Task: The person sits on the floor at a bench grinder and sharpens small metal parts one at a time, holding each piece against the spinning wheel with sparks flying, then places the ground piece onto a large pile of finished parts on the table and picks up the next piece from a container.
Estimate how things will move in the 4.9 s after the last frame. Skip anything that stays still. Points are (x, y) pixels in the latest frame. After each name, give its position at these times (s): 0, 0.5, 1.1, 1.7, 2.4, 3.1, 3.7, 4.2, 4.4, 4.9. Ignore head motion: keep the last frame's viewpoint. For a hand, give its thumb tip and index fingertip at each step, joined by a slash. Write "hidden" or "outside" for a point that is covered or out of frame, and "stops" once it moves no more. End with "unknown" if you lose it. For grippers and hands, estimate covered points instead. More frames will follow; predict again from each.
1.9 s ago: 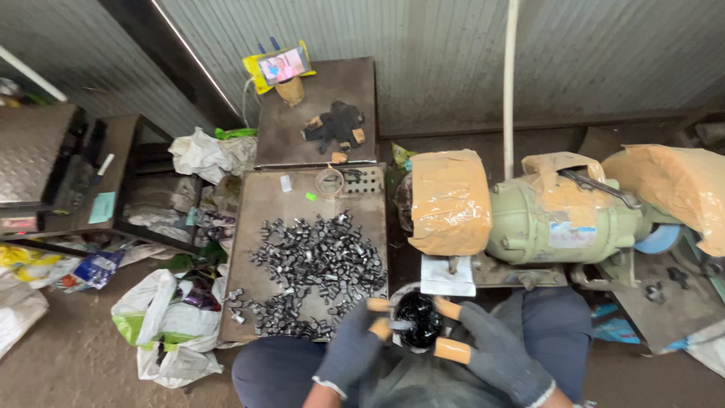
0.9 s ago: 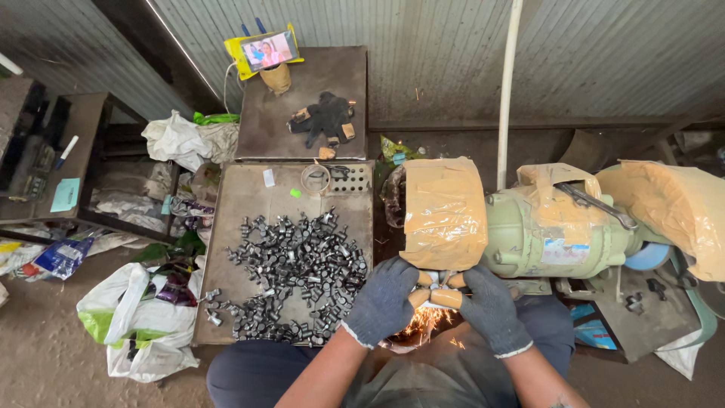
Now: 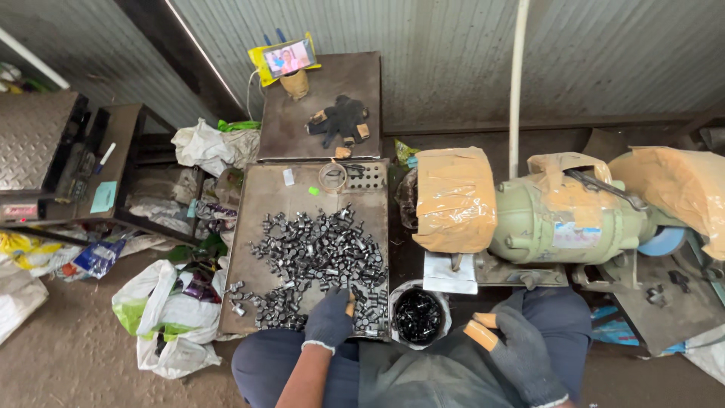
small metal part: hidden hidden hidden hidden hidden hidden hidden hidden (438, 298) (455, 265)
left hand: (351, 305)/(349, 298) (379, 309)/(369, 301) (448, 279)/(440, 256) (447, 280)/(442, 258) (449, 274)/(449, 257) (438, 279)/(433, 262) (375, 311)/(369, 292) (371, 303)/(370, 292) (431, 296)/(435, 293) (447, 276)/(447, 249)
right hand: (475, 333)/(480, 317) (438, 343)/(440, 313) (462, 285)/(471, 272) (461, 292)/(470, 274) (460, 286)/(464, 265) (455, 281)/(463, 266) (478, 338)/(488, 320) (445, 339)/(446, 299) (453, 324)/(446, 298) (458, 286)/(458, 264)

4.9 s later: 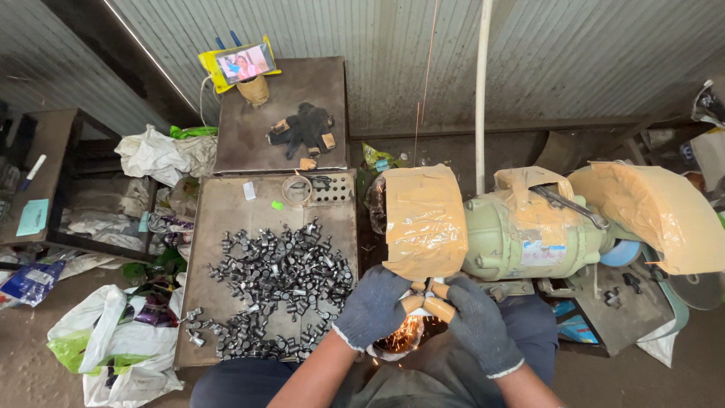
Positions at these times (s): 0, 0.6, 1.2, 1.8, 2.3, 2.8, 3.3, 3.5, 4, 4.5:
small metal part: hidden hidden hidden (432, 336) (428, 286) (421, 290) hidden hidden hidden hidden
small metal part: hidden hidden hidden hidden hidden hidden hidden hidden (422, 316) (430, 287)
left hand: (421, 300)/(419, 271) (409, 313)/(399, 299) (324, 333)/(320, 321) (426, 362)/(426, 338) (420, 303)/(415, 282) (412, 304)/(404, 289) (338, 334)/(332, 320) (321, 339)/(317, 324) (412, 325)/(407, 307) (422, 300)/(417, 284)
right hand: (432, 307)/(431, 284) (428, 302)/(438, 282) (450, 356)/(456, 337) (436, 342)/(433, 325) (429, 306)/(431, 287) (428, 299)/(437, 283) (463, 353)/(469, 336) (455, 351)/(461, 334) (435, 337)/(432, 315) (432, 305)/(430, 283)

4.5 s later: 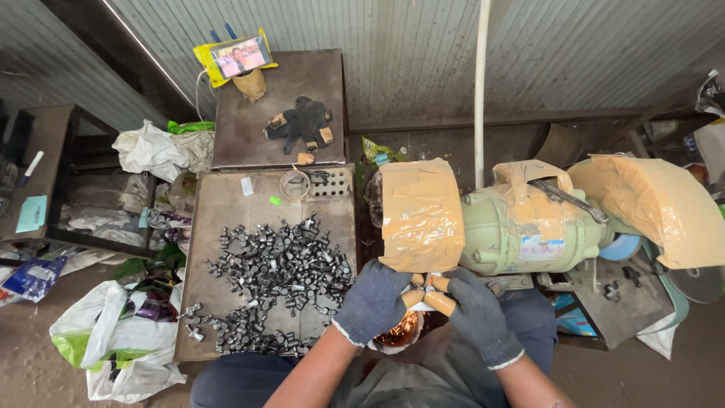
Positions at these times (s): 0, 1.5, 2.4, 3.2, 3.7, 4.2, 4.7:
small metal part: hidden hidden (426, 283) (423, 333) hidden hidden hidden
small metal part: hidden hidden hidden hidden hidden (381, 326) (427, 282)
left hand: (420, 296)/(415, 279) (336, 317)/(326, 301) (417, 297)/(411, 286) (407, 341)/(399, 326) (337, 326)/(334, 307) (372, 335)/(363, 310) (418, 293)/(416, 269)
right hand: (430, 300)/(428, 278) (437, 360)/(444, 338) (426, 301)/(430, 281) (447, 335)/(456, 315) (442, 343)/(450, 324) (401, 352)/(404, 321) (430, 298)/(435, 282)

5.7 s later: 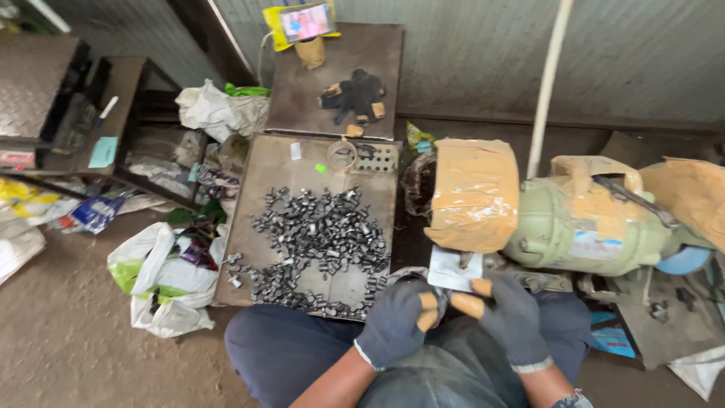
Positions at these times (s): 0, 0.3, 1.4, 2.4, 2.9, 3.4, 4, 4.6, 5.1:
small metal part: hidden hidden hidden hidden (433, 312) (462, 263) (454, 266) hidden hidden
left hand: (434, 316)/(426, 300) (366, 306)/(365, 290) (448, 275)/(447, 260) (379, 292)/(366, 270) (422, 321)/(423, 296) (453, 272)/(454, 253) (440, 274)/(435, 259) (361, 321)/(366, 294) (430, 333)/(443, 305)
right hand: (459, 301)/(476, 285) (475, 339)/(486, 327) (457, 283)/(465, 266) (481, 339)/(491, 326) (445, 318)/(436, 335) (463, 279)/(473, 264) (455, 279)/(466, 268) (466, 350)/(478, 339) (444, 323)/(442, 300)

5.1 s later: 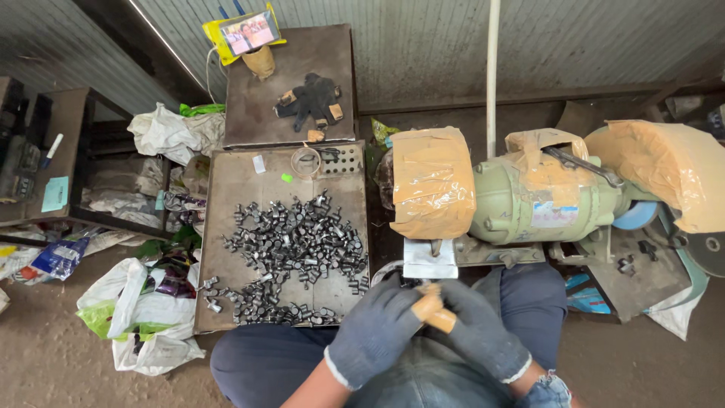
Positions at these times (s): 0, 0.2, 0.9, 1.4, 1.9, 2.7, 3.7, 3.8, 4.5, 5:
small metal part: hidden (437, 264) (431, 253) (411, 305) hidden hidden hidden hidden hidden hidden
small metal part: hidden hidden hidden hidden (341, 294) (437, 252) (421, 305) hidden hidden hidden
left hand: (415, 323)/(424, 293) (428, 280)/(422, 254) (417, 264)/(412, 250) (396, 312)/(392, 296) (344, 301)/(344, 284) (427, 262)/(423, 244) (403, 314)/(397, 298) (371, 331)/(360, 307) (425, 269)/(414, 245) (420, 263)/(413, 250)
right hand: (426, 310)/(422, 289) (441, 280)/(450, 267) (431, 266)/(442, 252) (454, 312)/(462, 297) (431, 320)/(439, 306) (437, 269)/(443, 248) (456, 311)/(465, 295) (464, 320)/(472, 307) (445, 277)/(449, 257) (437, 265)/(441, 247)

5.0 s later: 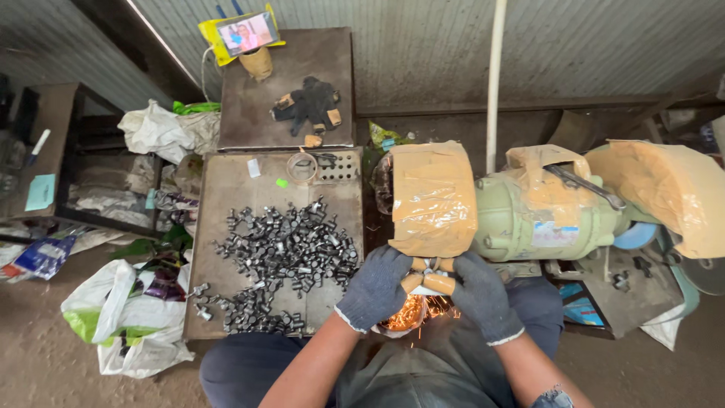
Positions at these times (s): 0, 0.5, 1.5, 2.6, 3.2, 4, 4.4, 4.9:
small metal part: (432, 266) (421, 286) hidden hidden hidden hidden hidden hidden
left hand: (418, 279)/(410, 266) (411, 305)/(405, 290) (366, 314)/(337, 297) (426, 277)/(423, 253) (413, 282)/(411, 266) (354, 294)/(339, 279) (361, 301)/(339, 280) (398, 330)/(390, 295)
right hand: (434, 280)/(439, 262) (430, 293)/(446, 278) (409, 341)/(416, 321) (436, 284)/(442, 264) (430, 285)/(441, 270) (451, 339)/(458, 324) (421, 337)/(427, 320) (415, 336)/(410, 320)

